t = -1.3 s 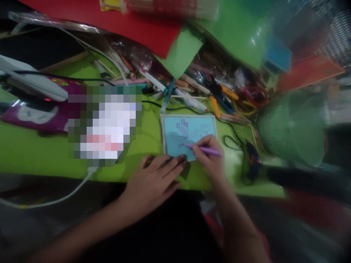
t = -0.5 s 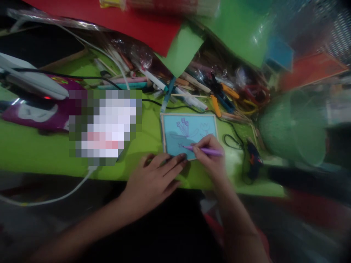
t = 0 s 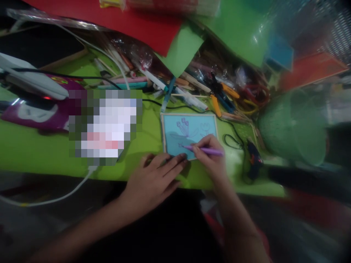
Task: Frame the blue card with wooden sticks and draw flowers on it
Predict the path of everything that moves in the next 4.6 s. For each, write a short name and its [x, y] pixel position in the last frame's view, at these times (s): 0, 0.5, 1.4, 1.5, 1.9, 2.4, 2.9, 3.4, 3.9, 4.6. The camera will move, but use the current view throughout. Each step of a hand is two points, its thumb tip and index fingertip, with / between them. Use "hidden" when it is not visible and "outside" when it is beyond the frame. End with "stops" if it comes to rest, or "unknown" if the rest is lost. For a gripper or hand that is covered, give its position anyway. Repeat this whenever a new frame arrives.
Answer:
right hand: [193, 147]/[198, 150] [192, 148]/[196, 150] [192, 148]/[197, 151] [191, 148]/[196, 150] [189, 149]/[193, 151] [189, 149]/[193, 150] [193, 147]/[197, 145] [190, 149]/[193, 147] stops

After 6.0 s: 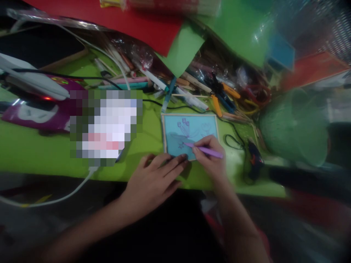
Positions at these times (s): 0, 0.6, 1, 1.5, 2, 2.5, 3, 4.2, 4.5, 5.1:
right hand: [194, 147]/[197, 148] [194, 147]/[197, 148] [197, 148]/[200, 151] [196, 150]/[199, 153] [195, 151]/[199, 153] [196, 153]/[198, 154] [193, 153]/[196, 155] [190, 154]/[193, 154] stops

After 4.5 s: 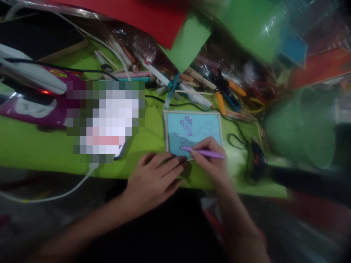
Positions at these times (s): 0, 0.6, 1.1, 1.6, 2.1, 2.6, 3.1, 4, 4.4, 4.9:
purple pen: [203, 152] [204, 151] [202, 150] [203, 149] [206, 149] [211, 153] [209, 154] [215, 157] [213, 157] [216, 158]
right hand: [191, 152]/[195, 152] [192, 150]/[195, 151] [189, 150]/[194, 149] [191, 147]/[195, 147] [195, 148]/[199, 147] [198, 151]/[202, 153] [197, 152]/[201, 155] [204, 155]/[206, 158] [203, 156]/[206, 160] [204, 156]/[207, 157]

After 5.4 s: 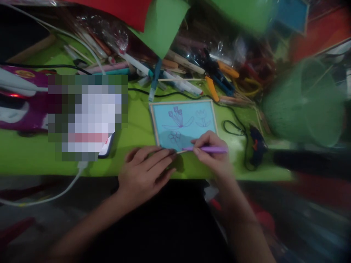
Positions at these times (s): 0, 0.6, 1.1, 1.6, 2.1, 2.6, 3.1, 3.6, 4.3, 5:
purple pen: [206, 149] [204, 148] [209, 145] [210, 145] [208, 147] [206, 146] [205, 145] [206, 144] [210, 142] [210, 144]
right hand: [193, 149]/[197, 150] [192, 148]/[196, 149] [196, 142]/[200, 146] [198, 141]/[202, 145] [195, 144]/[200, 147] [194, 144]/[198, 147] [193, 143]/[197, 146] [193, 142]/[197, 145] [198, 138]/[201, 142] [199, 141]/[203, 143]

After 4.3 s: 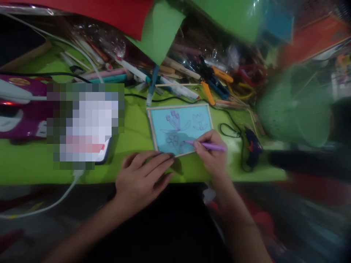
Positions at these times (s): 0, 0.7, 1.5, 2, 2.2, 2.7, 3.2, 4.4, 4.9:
purple pen: [207, 145] [207, 148] [200, 153] [193, 153] [190, 153] [185, 156] [191, 154] [186, 152] [186, 154]
left hand: [168, 168]/[175, 160] [166, 169]/[173, 162] [165, 173]/[170, 166] [164, 173]/[169, 168] [163, 174]/[167, 168] [163, 172]/[165, 168] stops
right hand: [196, 141]/[199, 146] [197, 145]/[200, 147] [187, 153]/[192, 155] [180, 153]/[185, 153] [177, 155]/[181, 154] [174, 157]/[176, 156] [179, 155]/[183, 156] [173, 154]/[178, 153] [174, 155]/[179, 153]

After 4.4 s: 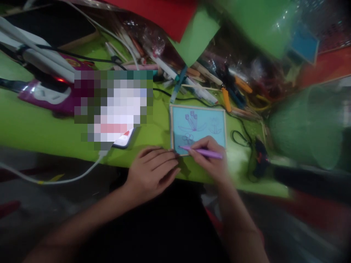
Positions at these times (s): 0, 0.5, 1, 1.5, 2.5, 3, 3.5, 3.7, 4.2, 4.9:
purple pen: [202, 151] [202, 153] [247, 153] [255, 164] [252, 163] [253, 162] [254, 165] [254, 164] [252, 164] [252, 167]
left hand: [178, 165]/[179, 163] [177, 165]/[180, 163] [172, 163]/[179, 162] [171, 155]/[177, 152] [165, 154]/[170, 143] [164, 157]/[170, 145] [164, 158]/[171, 145] [164, 158]/[171, 145] [164, 160]/[171, 148] [163, 161]/[172, 149]
right hand: [189, 151]/[193, 151] [190, 151]/[195, 151] [242, 148]/[242, 147] [253, 159]/[249, 156] [252, 157]/[247, 155] [251, 158]/[247, 156] [253, 160]/[249, 157] [253, 160]/[248, 157] stops

